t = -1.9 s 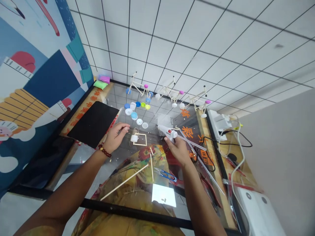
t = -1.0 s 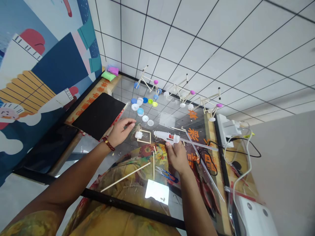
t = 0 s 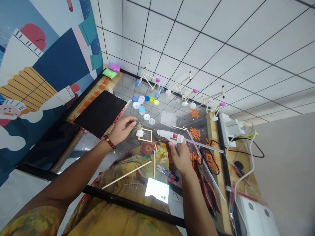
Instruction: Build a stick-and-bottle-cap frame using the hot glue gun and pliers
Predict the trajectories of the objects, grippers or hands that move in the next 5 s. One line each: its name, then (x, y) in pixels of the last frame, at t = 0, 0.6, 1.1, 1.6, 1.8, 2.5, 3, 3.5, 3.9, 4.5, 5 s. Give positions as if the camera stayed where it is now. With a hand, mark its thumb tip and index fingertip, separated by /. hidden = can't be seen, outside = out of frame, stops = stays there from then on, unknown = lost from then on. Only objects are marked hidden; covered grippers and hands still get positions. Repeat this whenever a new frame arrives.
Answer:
white hot glue gun: (172, 137) (172, 139) (172, 148) (171, 149) (171, 149) (171, 149) (170, 149) (171, 150) (178, 148) (170, 150) (176, 145)
right hand: (170, 143)/(170, 138) (172, 145)/(171, 140) (172, 155)/(171, 151) (170, 155)/(170, 149) (171, 155)/(171, 150) (170, 155)/(170, 152) (170, 155)/(170, 150) (171, 156)/(170, 152) (175, 154)/(173, 150) (170, 155)/(169, 151) unknown

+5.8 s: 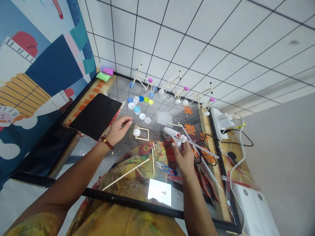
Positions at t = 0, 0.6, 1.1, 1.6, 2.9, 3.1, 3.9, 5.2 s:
left hand: (131, 122)/(133, 120) (128, 121)/(129, 122) (158, 149)/(152, 155) (161, 163)/(147, 174) (156, 172)/(170, 160) (161, 189)/(175, 174) (153, 161)/(169, 166) (154, 162)/(173, 170)
right hand: (173, 143)/(177, 139) (161, 157)/(160, 156) (163, 155)/(159, 151) (160, 169)/(157, 166) (174, 159)/(170, 157) (176, 164)/(171, 160) (173, 169)/(171, 164) (176, 174)/(175, 174)

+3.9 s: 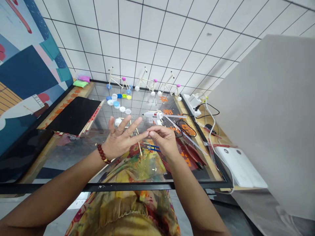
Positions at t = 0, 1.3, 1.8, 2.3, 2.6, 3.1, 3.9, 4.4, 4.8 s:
left hand: (135, 138)/(148, 134) (136, 139)/(151, 136) (132, 135)/(148, 131) (130, 130)/(131, 119) (120, 122)/(111, 106) (117, 120)/(106, 104) (110, 116)/(99, 104) (112, 115)/(106, 106) (112, 116)/(107, 107)
right hand: (149, 132)/(148, 131) (151, 135)/(153, 139) (151, 131)/(151, 136) (168, 140)/(166, 148) (252, 198)/(253, 208) (204, 194)/(199, 181) (139, 139)/(137, 140) (143, 137)/(141, 135) (145, 137)/(139, 132)

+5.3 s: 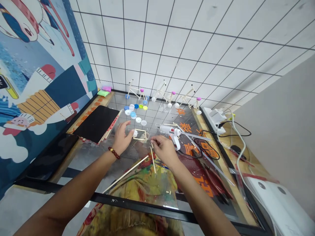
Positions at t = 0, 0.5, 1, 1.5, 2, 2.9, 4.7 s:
left hand: (132, 130)/(132, 122) (134, 130)/(136, 123) (134, 129)/(134, 124) (135, 130)/(137, 128) (134, 129)/(136, 127) (133, 136)/(137, 130) (132, 137)/(137, 130)
right hand: (153, 141)/(149, 141) (150, 135)/(147, 136) stops

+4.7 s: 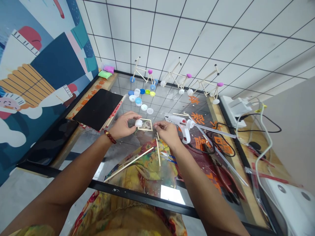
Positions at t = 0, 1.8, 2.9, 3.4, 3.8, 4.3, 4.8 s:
medium-length wooden stick: (158, 152) (158, 147) (155, 142) (145, 137) (146, 140) (148, 136) (150, 137)
blue thread snips: (168, 157) (168, 157) (168, 157) (168, 157) (173, 161) (173, 144) (169, 144)
left hand: (136, 126)/(142, 119) (121, 105)/(123, 104) (155, 138)/(156, 133) (153, 133)/(156, 133) (154, 136)/(156, 134) (158, 142)/(159, 138) (161, 143)/(161, 139)
right hand: (156, 126)/(152, 127) (152, 168)/(150, 167) (156, 152)/(151, 150) (196, 170)/(195, 170) (177, 163)/(176, 158) (171, 145)/(167, 139) (168, 147)/(166, 139)

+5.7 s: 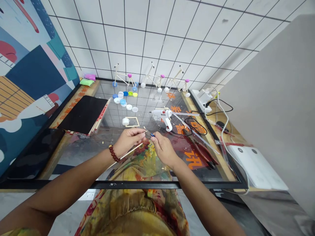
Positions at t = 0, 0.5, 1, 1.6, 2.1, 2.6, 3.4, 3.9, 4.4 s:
medium-length wooden stick: (139, 133) (140, 134) (141, 136) (152, 137) (145, 131) (139, 131) (137, 134) (143, 140) (141, 144)
blue thread snips: (152, 134) (153, 136) (161, 133) (173, 133) (161, 145) (157, 143) (159, 149) stops
red-handled pliers: (205, 156) (205, 156) (205, 156) (205, 156) (205, 156) (205, 156) (212, 166) (175, 154) (167, 152)
left hand: (148, 134)/(147, 135) (149, 136)/(148, 136) (150, 135)/(150, 136) (149, 136)/(151, 142) (141, 127)/(141, 125) (141, 125)/(142, 126) (143, 130)/(145, 128) (149, 138)/(151, 140) (148, 138)/(151, 140)
right hand: (152, 137)/(153, 144) (152, 138)/(154, 144) (159, 134)/(157, 139) (161, 131)/(161, 133) (155, 141)/(153, 140) (150, 144)/(152, 140) (207, 169)/(209, 175) (171, 167)/(168, 161) (163, 164)/(162, 160)

